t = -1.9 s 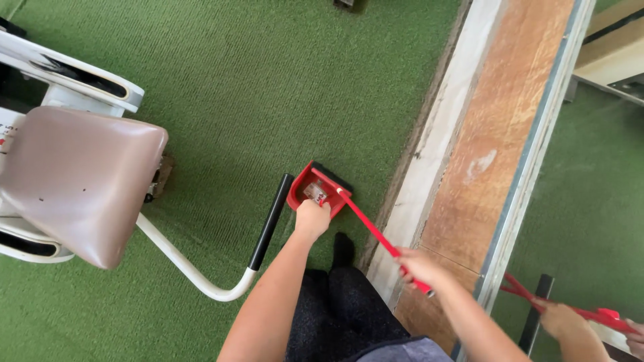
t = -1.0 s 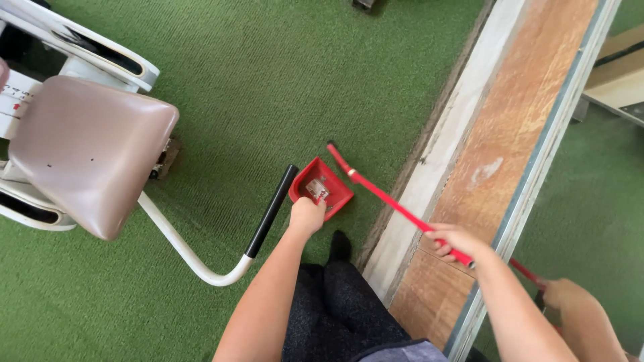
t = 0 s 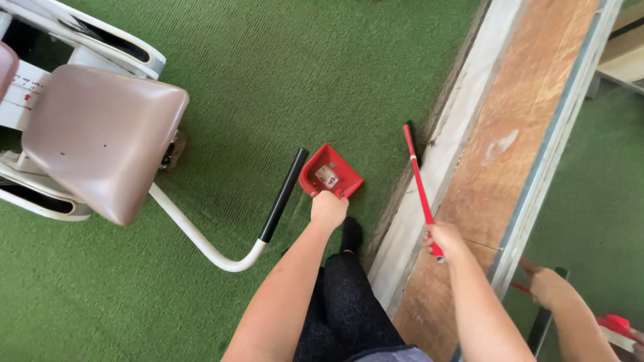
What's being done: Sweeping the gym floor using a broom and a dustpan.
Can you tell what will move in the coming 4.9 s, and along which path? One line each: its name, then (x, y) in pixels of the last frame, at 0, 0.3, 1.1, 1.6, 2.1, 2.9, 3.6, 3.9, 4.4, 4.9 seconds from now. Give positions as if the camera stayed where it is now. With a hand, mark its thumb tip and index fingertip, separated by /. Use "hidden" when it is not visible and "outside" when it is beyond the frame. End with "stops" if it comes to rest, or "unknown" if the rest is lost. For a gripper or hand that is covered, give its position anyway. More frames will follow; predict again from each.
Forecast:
red broom with black bristles: (420, 186) (377, 214) (341, 247) (356, 214) (378, 212) (369, 217) (346, 252) (364, 266) (316, 294) (341, 244)
red long-handled dustpan: (330, 175) (326, 184) (294, 212) (298, 210) (303, 213) (304, 219) (299, 228) (270, 259) (268, 254) (279, 252)
left hand: (344, 198)/(335, 205) (336, 206)/(329, 215) (300, 223)/(293, 230) (299, 226)/(289, 231) (298, 231)/(288, 238) (299, 234)/(289, 241) (285, 244)/(281, 256) (267, 268)/(262, 280) (273, 271)/(266, 274) (272, 264)/(267, 265)
right hand: (425, 226)/(425, 227) (390, 253)/(387, 247) (363, 298)/(360, 284) (363, 252)/(362, 250) (412, 255)/(410, 241) (404, 253)/(398, 240) (363, 300)/(361, 287) (364, 312)/(363, 304) (329, 345)/(329, 326) (342, 289)/(341, 283)

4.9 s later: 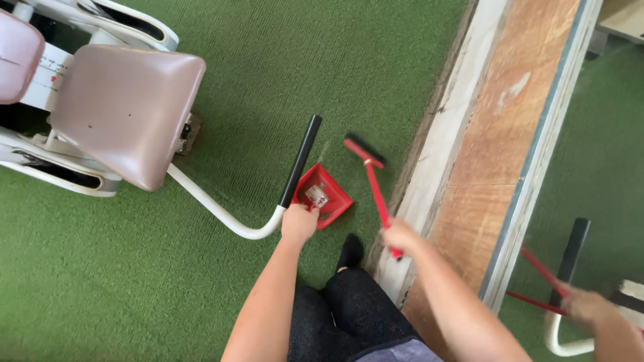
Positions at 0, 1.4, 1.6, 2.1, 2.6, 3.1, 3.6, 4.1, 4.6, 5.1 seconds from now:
red broom with black bristles: (376, 191) (358, 167) (348, 166) (335, 208) (325, 192) (347, 182) (325, 241) (341, 228) (299, 287) (317, 264)
red long-handled dustpan: (321, 197) (293, 218) (287, 218) (284, 222) (280, 224) (281, 229) (272, 233) (256, 254) (244, 263) (250, 263)
left hand: (316, 208)/(309, 212) (273, 247)/(268, 241) (272, 253)/(268, 248) (272, 236)/(272, 239) (271, 239)/(272, 240) (273, 237)/(275, 241) (270, 238)/(271, 242) (249, 268)/(248, 262) (251, 272)/(247, 267) (253, 281)/(249, 274)
right hand: (382, 233)/(380, 229) (382, 202)/(378, 201) (360, 200)/(361, 200) (379, 222)/(374, 224) (349, 226)/(346, 226) (391, 200)/(382, 198) (358, 272)/(351, 269) (368, 268)/(367, 267) (333, 333)/(326, 319) (325, 306)/(324, 298)

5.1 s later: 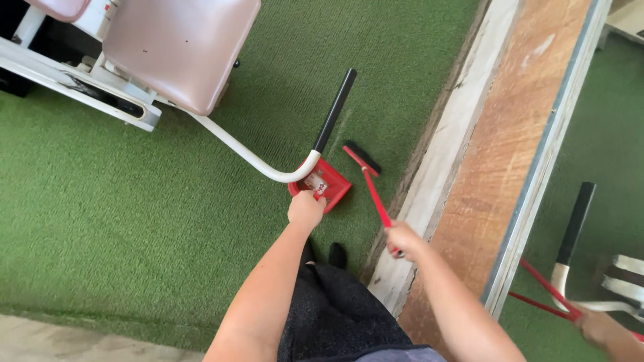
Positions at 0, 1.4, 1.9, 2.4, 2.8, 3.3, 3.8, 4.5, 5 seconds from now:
red broom with black bristles: (375, 195) (414, 193) (375, 218) (379, 179) (296, 246) (320, 196) (245, 242) (236, 245) (324, 250)
red long-handled dustpan: (320, 185) (348, 202) (333, 209) (276, 224) (253, 218) (215, 219) (193, 223) (189, 225) (221, 238)
left hand: (324, 200)/(316, 197) (356, 219)/(349, 217) (331, 223)/(326, 217) (264, 238)/(257, 232) (248, 230)/(245, 228) (192, 231)/(191, 225) (190, 232)/(190, 227) (189, 236)/(187, 230) (218, 263)/(220, 252)
right hand: (385, 232)/(381, 228) (444, 235)/(438, 230) (405, 246)/(404, 246) (395, 208)/(396, 210) (323, 281)/(317, 270) (336, 226)/(337, 226) (271, 280)/(271, 265) (249, 289)/(248, 284) (348, 300)/(345, 286)

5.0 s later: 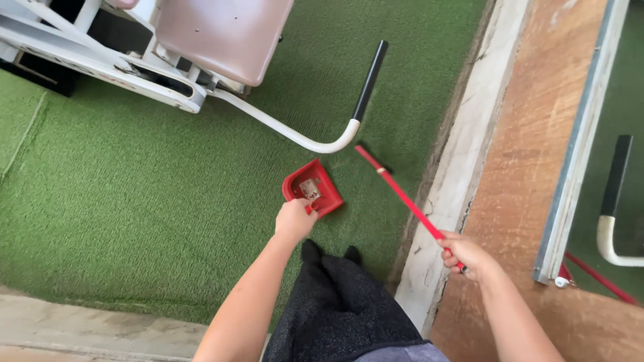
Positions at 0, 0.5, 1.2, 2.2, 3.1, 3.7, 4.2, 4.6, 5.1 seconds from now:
red broom with black bristles: (406, 200) (387, 232) (410, 202) (319, 178) (301, 161) (290, 190) (400, 245) (360, 264) (422, 253)
red long-handled dustpan: (312, 190) (344, 191) (345, 192) (261, 153) (222, 138) (231, 143) (313, 196) (342, 217) (345, 222)
left hand: (314, 213)/(311, 204) (351, 209)/(346, 203) (348, 210)/(341, 202) (246, 167)/(244, 161) (202, 147)/(200, 145) (226, 159)/(226, 151) (302, 207)/(304, 201) (338, 223)/(336, 216) (328, 228)/(325, 220)
right hand: (439, 243)/(431, 232) (406, 278)/(403, 260) (421, 237)/(417, 228) (310, 212)/(313, 208) (288, 197)/(291, 192) (321, 231)/(322, 220) (394, 278)/(394, 279) (357, 320)/(358, 303) (415, 298)/(412, 289)

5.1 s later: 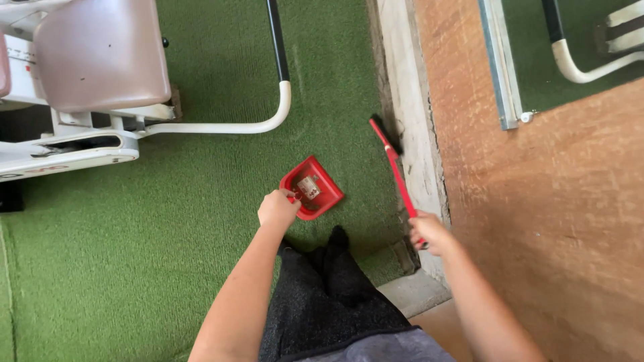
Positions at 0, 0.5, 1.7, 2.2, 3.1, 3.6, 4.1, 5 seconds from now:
red broom with black bristles: (399, 179) (369, 205) (304, 225) (371, 258) (373, 257) (311, 259) (323, 249) (316, 218)
red long-handled dustpan: (311, 188) (305, 191) (282, 195) (283, 221) (295, 231) (285, 225) (282, 219) (216, 189)
left hand: (297, 203)/(292, 196) (295, 207)/(289, 198) (264, 203)/(263, 202) (278, 229)/(274, 223) (286, 239)/(281, 232) (283, 234)/(276, 226) (275, 233)/(272, 226) (201, 198)/(200, 192)
right hand: (411, 222)/(406, 216) (416, 244)/(404, 229) (303, 292)/(306, 270) (369, 321)/(374, 308) (376, 315)/(376, 298) (320, 314)/(320, 298) (314, 294)/(316, 283) (305, 250)/(305, 253)

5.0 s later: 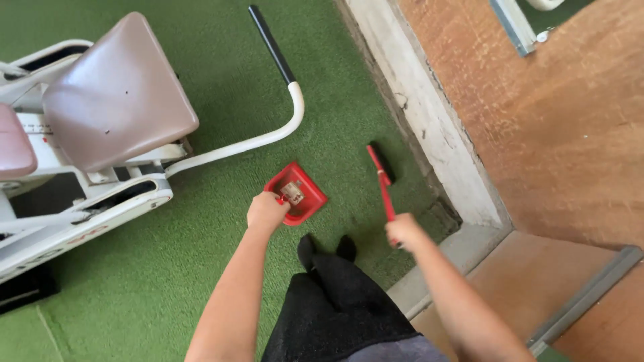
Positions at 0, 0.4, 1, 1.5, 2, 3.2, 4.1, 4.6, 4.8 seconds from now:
red broom with black bristles: (385, 194) (334, 219) (372, 179) (368, 196) (336, 191) (229, 240) (223, 209) (245, 222) (303, 221)
red long-handled dustpan: (295, 194) (298, 191) (296, 189) (285, 192) (233, 205) (190, 206) (158, 206) (174, 212) (222, 209)
left hand: (286, 206)/(280, 202) (296, 202)/(287, 202) (297, 201)/(288, 200) (260, 217)/(256, 213) (218, 218)/(215, 213) (175, 220)/(172, 214) (140, 225)/(138, 222) (164, 221)/(162, 214) (205, 219)/(205, 210)
right hand: (387, 228)/(388, 230) (372, 253)/(362, 245) (384, 210)/(383, 213) (414, 216)/(405, 211) (337, 225)/(341, 228) (240, 278)/(243, 276) (228, 254)/(234, 253) (287, 272)/(285, 264) (339, 286)/(342, 268)

